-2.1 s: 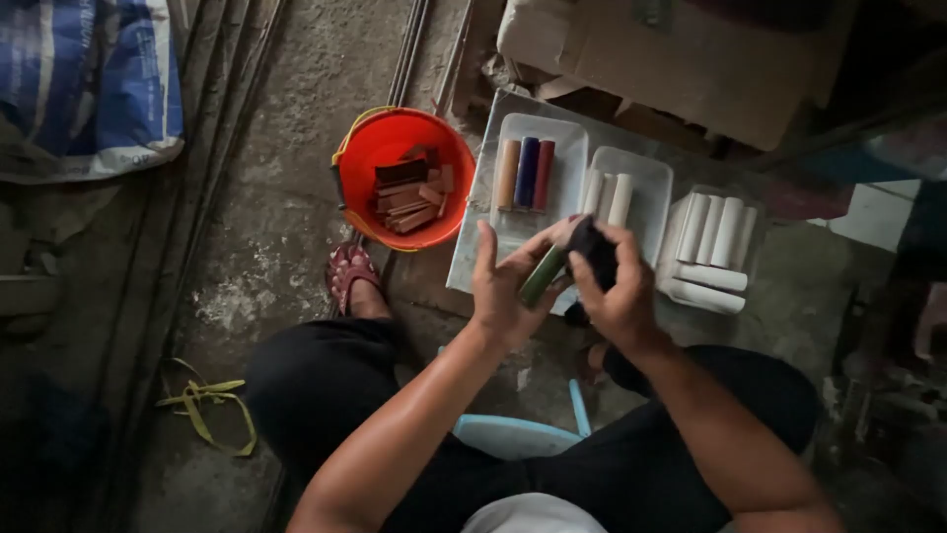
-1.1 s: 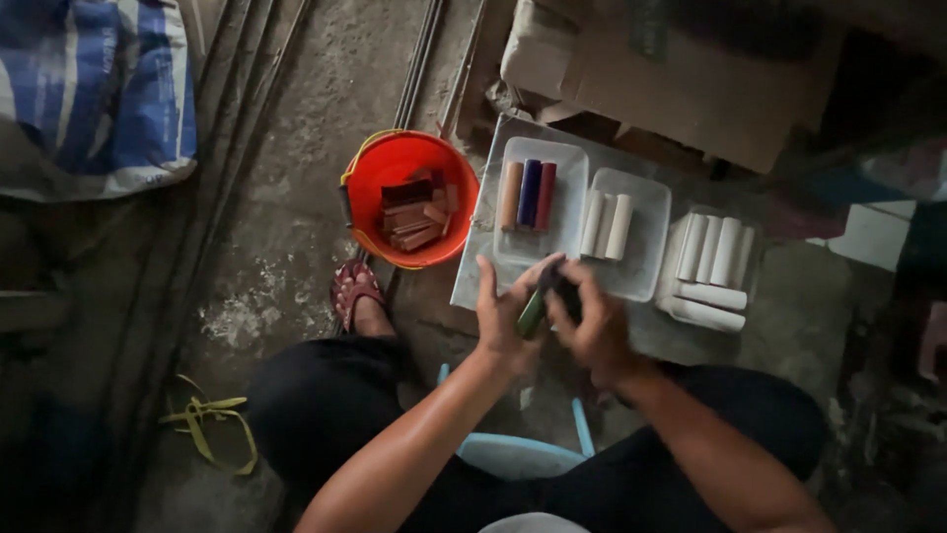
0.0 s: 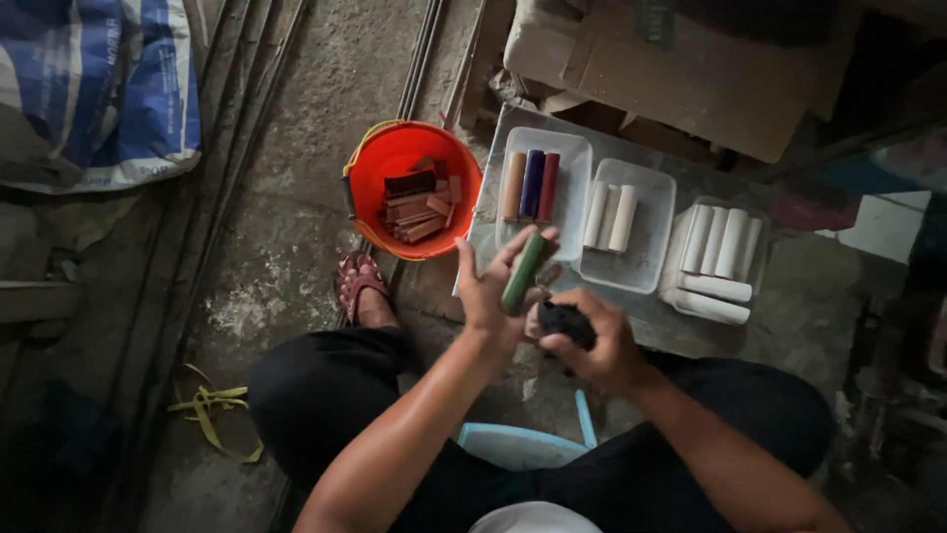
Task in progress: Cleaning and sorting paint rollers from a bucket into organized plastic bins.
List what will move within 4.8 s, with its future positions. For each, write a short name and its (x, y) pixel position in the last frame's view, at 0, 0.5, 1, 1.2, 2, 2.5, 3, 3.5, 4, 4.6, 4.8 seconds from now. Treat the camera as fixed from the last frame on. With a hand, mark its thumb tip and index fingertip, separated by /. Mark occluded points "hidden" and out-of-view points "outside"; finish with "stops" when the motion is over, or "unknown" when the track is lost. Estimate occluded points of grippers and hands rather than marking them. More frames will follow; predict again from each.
green roller-shaped piece: (524, 271) (546, 264) (568, 272) (582, 274) (534, 198) (517, 180) stops
dark cleaning rag: (564, 321) (597, 281) (566, 308) (570, 326) (552, 401) (552, 396) (573, 340) (579, 330) (563, 352) stops
left hand: (455, 238)/(537, 229) (545, 255)/(549, 220) (531, 249)/(570, 236) (559, 265)/(571, 245) (602, 401)/(581, 370) (580, 402)/(571, 368) (582, 364)/(556, 351) (595, 329)/(580, 313) (551, 251)/(541, 210) (558, 240)/(526, 201) (558, 239)/(528, 198)
right hand: (537, 340)/(541, 302) (594, 261)/(599, 244) (552, 281)/(553, 290) (555, 281)/(557, 290) (530, 204)/(550, 167) (514, 185)/(527, 158) (559, 245)/(545, 224) (574, 330)/(568, 292) (552, 383)/(537, 326) stops

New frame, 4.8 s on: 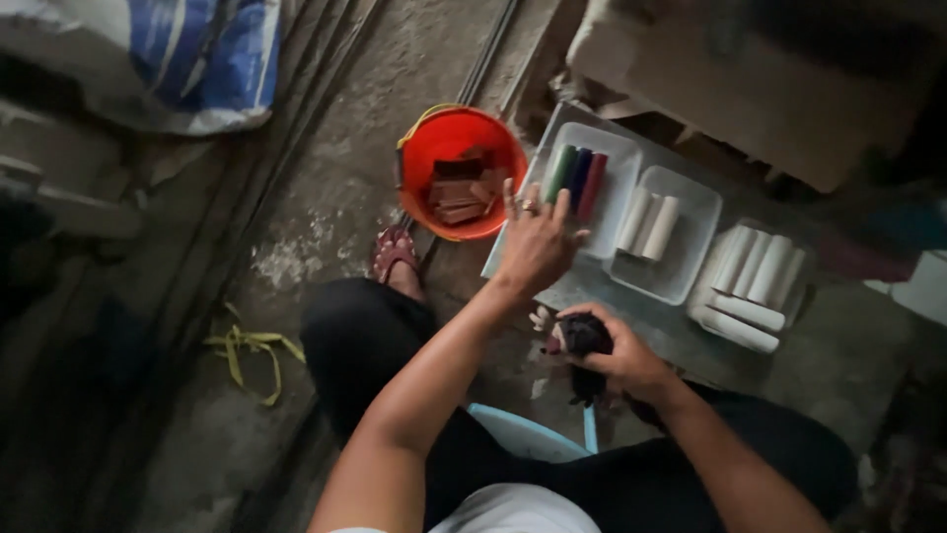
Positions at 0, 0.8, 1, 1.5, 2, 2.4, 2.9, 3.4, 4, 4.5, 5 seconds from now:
dark cleaning rag: (582, 341) (571, 352) (574, 358) (567, 347) (568, 343) (578, 351) (604, 350) (619, 368) (633, 352) (661, 363) (654, 364)
black roller-shaped piece: hidden hidden hidden hidden hidden (460, 110) (533, 197) (574, 308) (547, 268) (554, 261) (529, 250)
yellow roller-shaped piece with tan back: hidden hidden hidden hidden hidden hidden hidden (581, 321) (602, 296) (601, 304) (596, 303)
left hand: (587, 233)/(564, 190) (465, 176)/(457, 164) (460, 173)/(459, 156) (463, 185)/(461, 149) (472, 156)/(471, 153) (467, 125)/(469, 98) (538, 179)/(544, 177) (579, 307)/(578, 302) (559, 273)/(554, 261) (553, 255)/(582, 214) (513, 234)/(542, 200)
right hand: (559, 368)/(555, 317) (555, 378)/(549, 340) (563, 384)/(549, 345) (556, 373)/(545, 334) (552, 369)/(544, 333) (569, 381)/(552, 331) (598, 303)/(587, 299) (583, 327)/(584, 323) (631, 303)/(628, 304) (601, 336)/(601, 324) (585, 341)/(593, 314)

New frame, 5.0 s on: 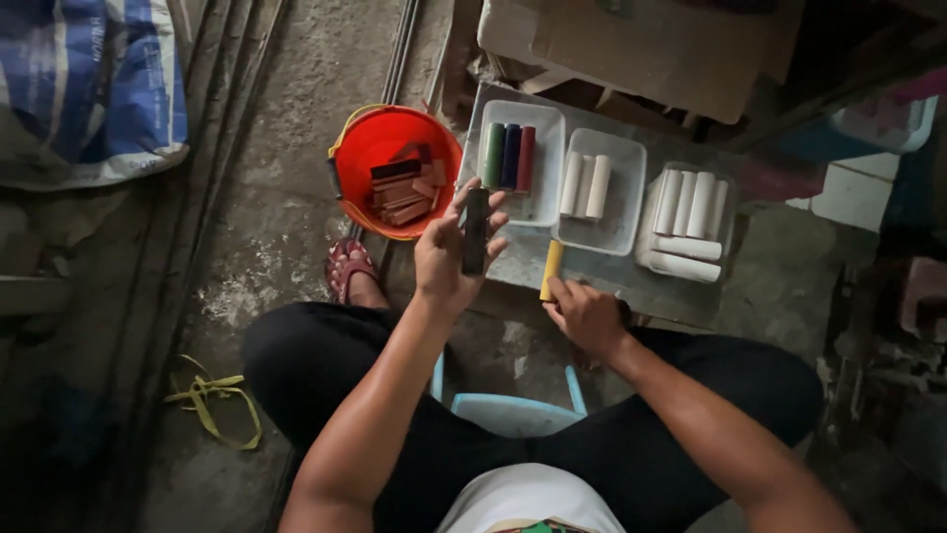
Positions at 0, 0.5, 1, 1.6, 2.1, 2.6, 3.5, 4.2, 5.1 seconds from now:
dark cleaning rag: (616, 317) (576, 318) (524, 287) (513, 308) (516, 297) (539, 263) (562, 243) (548, 271) (545, 260)
black roller-shaped piece: (475, 231) (528, 283) (510, 252) (510, 261) (522, 259) (524, 290) (527, 275) (515, 268) (515, 263)
yellow roller-shaped piece with tan back: (552, 271) (557, 251) stops
left hand: (456, 218)/(477, 181) (482, 236)/(542, 238) (446, 222)/(517, 221) (448, 226)/(518, 224) (459, 228)/(532, 228) (473, 237)/(537, 240) (492, 234)/(539, 233) (517, 236)/(530, 212) (512, 231)/(541, 222)
right hand: (549, 309)/(551, 282) (553, 297)/(559, 291) (516, 299)/(520, 258) (497, 332)/(495, 286) (501, 314)/(501, 276) (524, 272)/(531, 236) (549, 247)/(554, 215) (540, 266)/(547, 235) (533, 253)/(538, 231)

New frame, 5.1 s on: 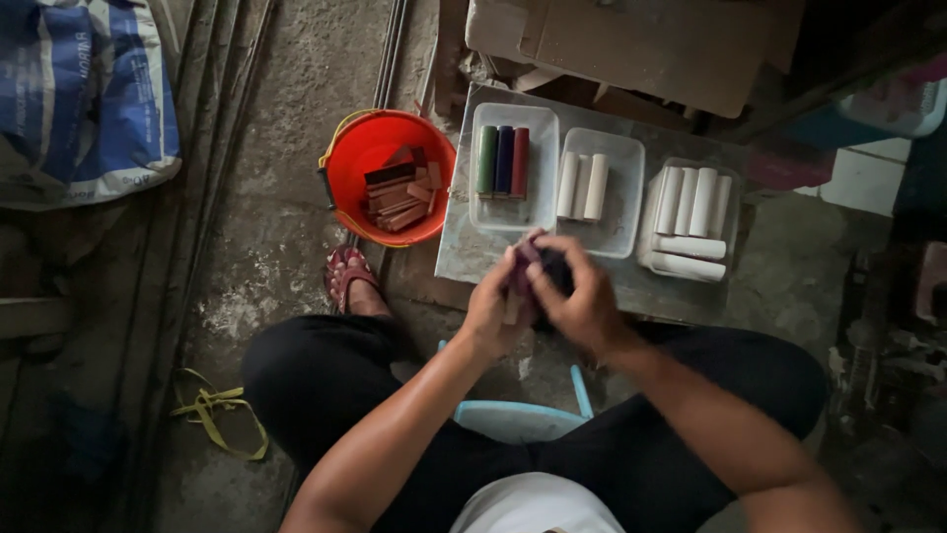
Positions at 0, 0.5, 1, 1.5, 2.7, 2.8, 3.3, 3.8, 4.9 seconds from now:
dark cleaning rag: (543, 275) (555, 269) (552, 328) (592, 275) (600, 268) (602, 277) (518, 305) (534, 278) (554, 285)
black roller-shaped piece: (513, 276) (513, 272) (519, 268) (518, 263) (527, 268) (529, 270) (504, 252) (522, 285) (560, 243)
left hand: (509, 244)/(539, 231) (506, 246)/(516, 224) (477, 235)/(526, 217) (517, 246)/(527, 218) (481, 235)/(535, 220) (468, 234)/(532, 217) (441, 231)/(502, 208) (455, 236)/(525, 222) (593, 314)/(555, 233)
right hand: (530, 268)/(535, 245) (549, 254)/(545, 232) (503, 289)/(518, 281) (567, 249)/(568, 254) (580, 226)/(577, 228) (598, 217)/(587, 227) (504, 317)/(494, 281) (530, 300)/(508, 267) (551, 248)/(555, 265)

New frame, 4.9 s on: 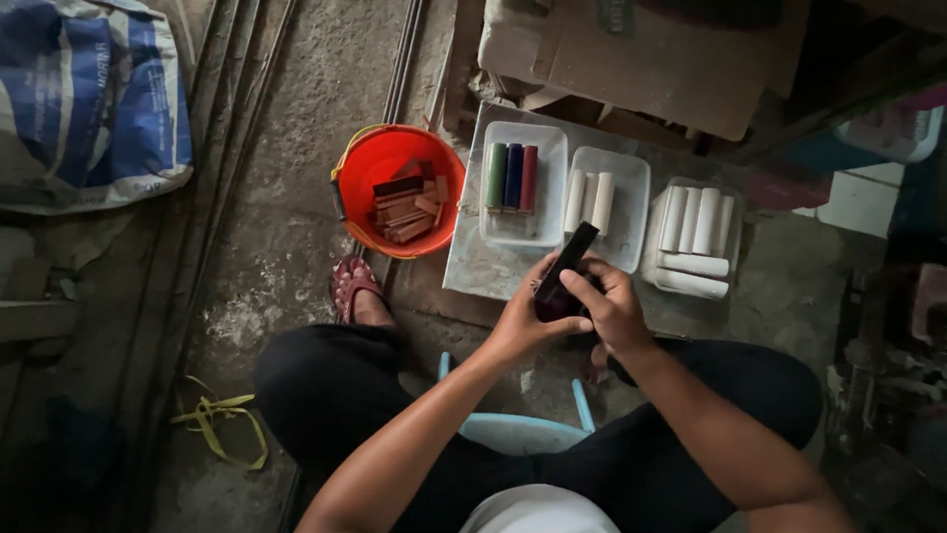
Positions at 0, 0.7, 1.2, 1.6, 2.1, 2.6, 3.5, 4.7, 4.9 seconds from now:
dark cleaning rag: (561, 299) (562, 339) (561, 337) (559, 337) (570, 330) (658, 292) (635, 311) (572, 285) (542, 333)
black roller-shaped piece: (568, 259) (522, 177) (511, 172) stops
yellow roller-shaped piece with tan back: (555, 284) (555, 284) (555, 284) (555, 284) (555, 284) (556, 289) (583, 331) (537, 312) (540, 292)
left hand: (599, 328)/(562, 249) (563, 338)/(562, 309) (561, 341)/(556, 318) (560, 333)/(555, 316) (571, 314)/(581, 314) (559, 335)/(542, 315) (577, 352)/(571, 362) (481, 269)/(552, 252) (482, 266)/(543, 247)
right hand: (559, 264)/(563, 280) (516, 192)/(531, 160) (498, 199)/(513, 166) (546, 205)/(540, 176) (568, 356)/(544, 280) (654, 309)/(648, 270) (617, 328)/(616, 305) (560, 294)/(569, 268) (519, 344)/(527, 313)

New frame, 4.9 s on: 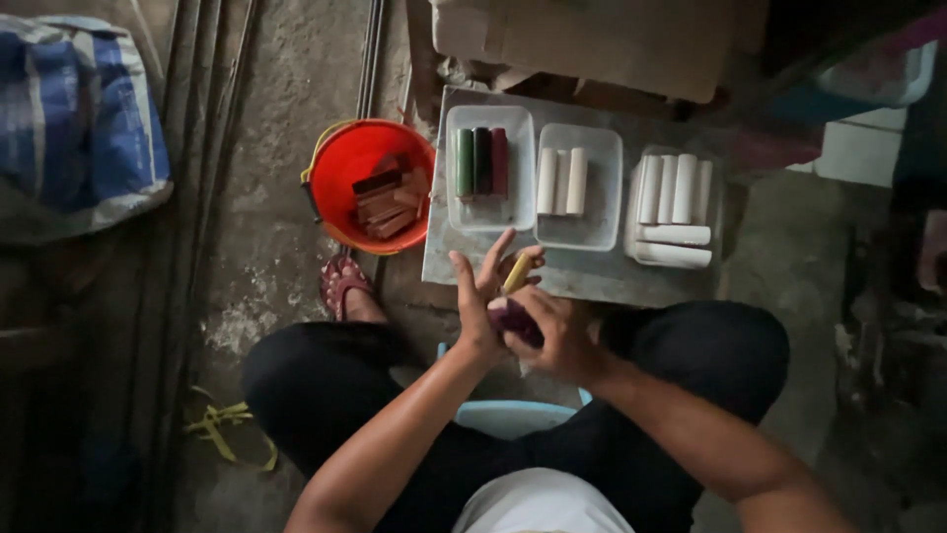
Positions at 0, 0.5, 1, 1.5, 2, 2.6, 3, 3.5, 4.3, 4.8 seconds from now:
dark cleaning rag: (516, 320) (512, 318) (509, 332) (513, 322) (520, 312) (519, 293) (564, 276) (590, 259) (523, 307) (573, 283)
yellow roller-shaped piece with tan back: (515, 277) (513, 272) (507, 280) (515, 278) (496, 278) (521, 270) (539, 265) (525, 274) (507, 262) (496, 258)
left hand: (449, 257)/(513, 231) (439, 255)/(512, 231) (433, 254)/(523, 238) (451, 251)/(527, 240) (438, 244)/(510, 232) (473, 243)/(495, 239) (515, 262)/(538, 267) (510, 259)/(546, 259) (485, 249)/(533, 240) (485, 239)/(527, 239)
right hand: (494, 332)/(501, 300) (493, 334)/(500, 299) (488, 350)/(491, 314) (488, 339)/(497, 299) (500, 328)/(500, 290) (503, 318)/(502, 292) (546, 268)/(549, 260) (580, 248)/(577, 230) (506, 317)/(501, 275) (579, 267)/(552, 261)

